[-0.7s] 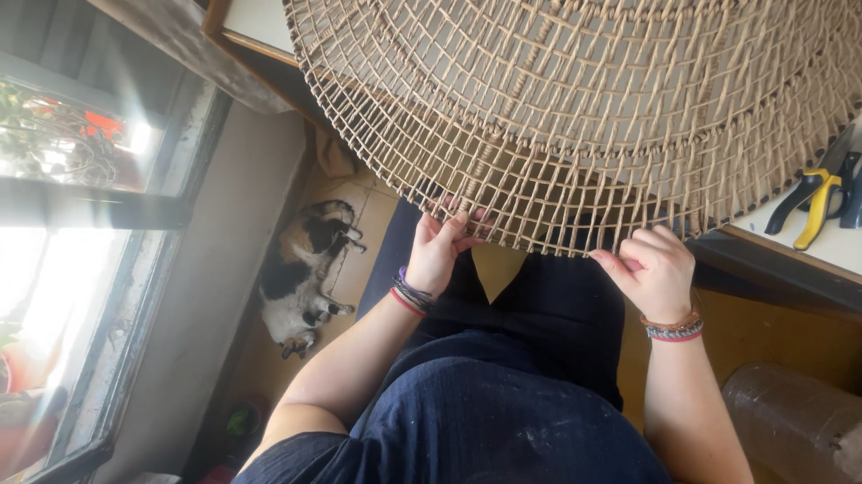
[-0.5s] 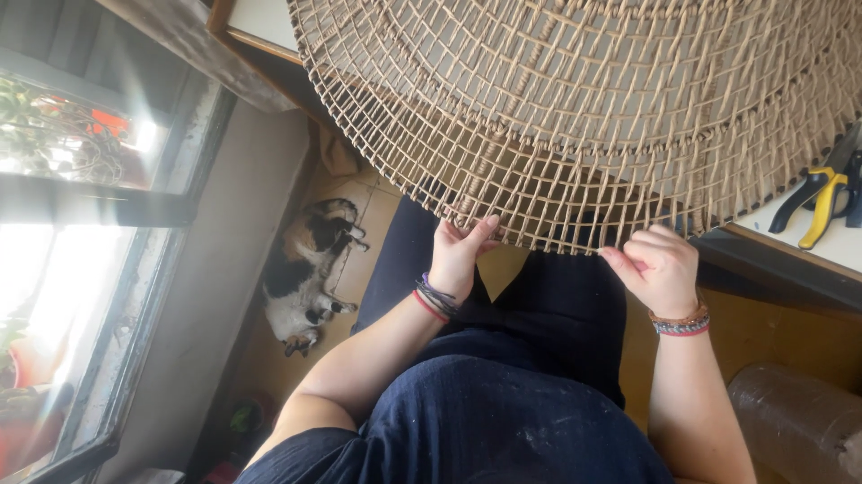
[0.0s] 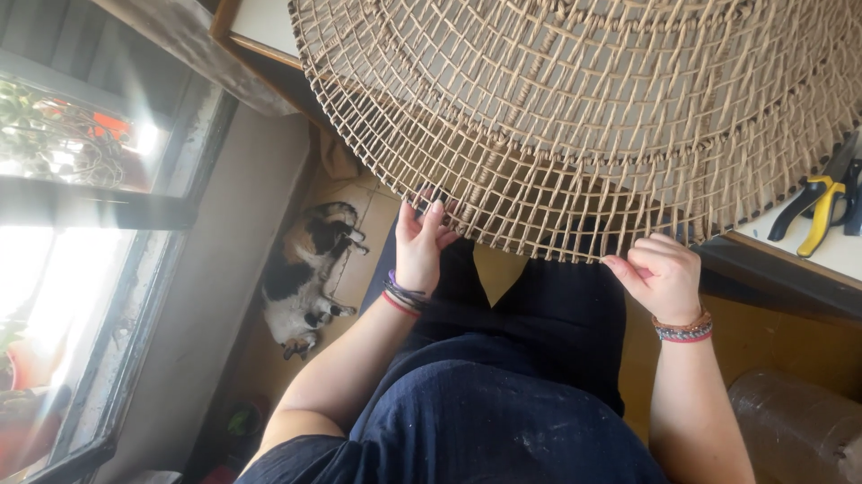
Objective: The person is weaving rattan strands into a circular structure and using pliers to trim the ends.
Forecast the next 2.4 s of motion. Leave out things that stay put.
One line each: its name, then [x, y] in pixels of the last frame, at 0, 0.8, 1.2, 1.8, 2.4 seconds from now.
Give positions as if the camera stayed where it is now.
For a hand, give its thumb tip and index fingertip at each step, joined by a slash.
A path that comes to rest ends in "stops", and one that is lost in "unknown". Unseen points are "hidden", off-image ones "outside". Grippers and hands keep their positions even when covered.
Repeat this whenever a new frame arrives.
thin rattan strand: [583, 258] [579, 264] [520, 263] [555, 286] [578, 314]
left hand: [433, 207]/[423, 192] [411, 200]/[443, 202] [358, 150]/[388, 159] [514, 287]/[516, 240] [493, 284]/[496, 280]
right hand: [606, 254]/[649, 282] [601, 263]/[638, 289] [537, 275]/[559, 288] [576, 306]/[585, 311] [661, 354]/[661, 354]

